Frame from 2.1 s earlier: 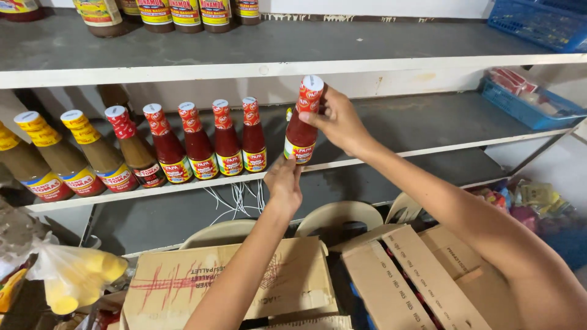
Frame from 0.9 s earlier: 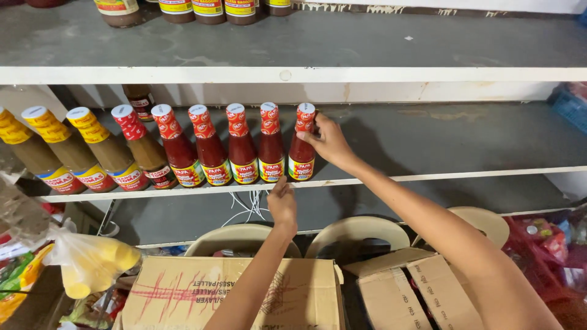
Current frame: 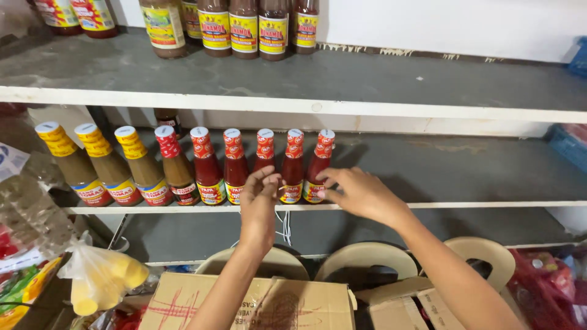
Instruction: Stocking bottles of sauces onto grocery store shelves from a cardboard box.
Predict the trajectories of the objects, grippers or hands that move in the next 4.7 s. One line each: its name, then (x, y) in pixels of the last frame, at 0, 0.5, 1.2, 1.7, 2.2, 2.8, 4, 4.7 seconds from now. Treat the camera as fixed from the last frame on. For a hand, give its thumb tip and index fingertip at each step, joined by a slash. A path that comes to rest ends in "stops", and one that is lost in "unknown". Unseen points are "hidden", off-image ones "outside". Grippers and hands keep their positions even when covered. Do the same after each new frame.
red banana ketchup bottle: (94, 14) (94, 14) (94, 14) outside outside outside (237, 95) (386, 163)
left hand: (273, 180)/(272, 169) (115, 96)/(115, 86) outside (25, 15)/(40, 19) (39, 23)/(57, 30) (17, 23)/(26, 22) (205, 150)/(222, 153) (359, 200)/(361, 199)
right hand: (319, 192)/(320, 177) (175, 152)/(170, 135) outside outside outside outside (200, 34)/(217, 30) (388, 167)/(411, 124)

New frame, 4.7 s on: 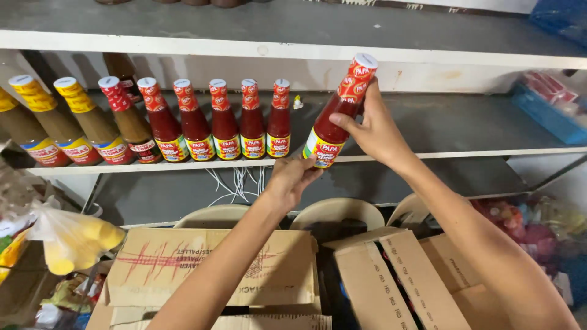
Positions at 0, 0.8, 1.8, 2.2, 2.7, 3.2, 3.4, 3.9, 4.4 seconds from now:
red banana ketchup bottle: (338, 115) (308, 127) (297, 125) (303, 126) stops
left hand: (314, 153)/(317, 153) (290, 183)/(284, 170) (293, 186)/(288, 159) (284, 175)/(283, 169) (200, 153)/(235, 126) outside outside outside outside
right hand: (332, 115)/(354, 70) (303, 132)/(312, 105) (293, 127)/(301, 102) (310, 142)/(311, 130) (218, 150)/(211, 108) outside outside outside outside

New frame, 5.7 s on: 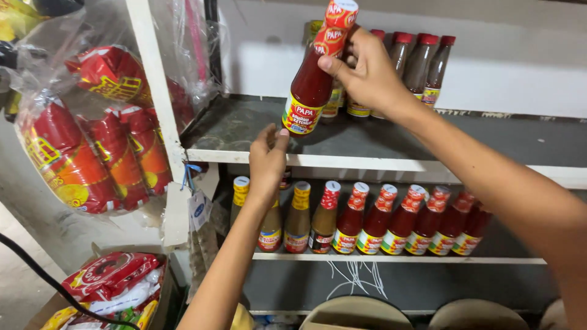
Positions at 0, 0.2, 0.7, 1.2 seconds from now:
red banana ketchup bottle: (316, 73) (356, 98) (505, 152) outside
left hand: (283, 132)/(276, 123) (324, 151)/(334, 156) (448, 210)/(452, 212) (542, 270)/(540, 266)
right hand: (320, 63)/(323, 44) (373, 71)/(371, 54) (506, 143)/(520, 100) outside

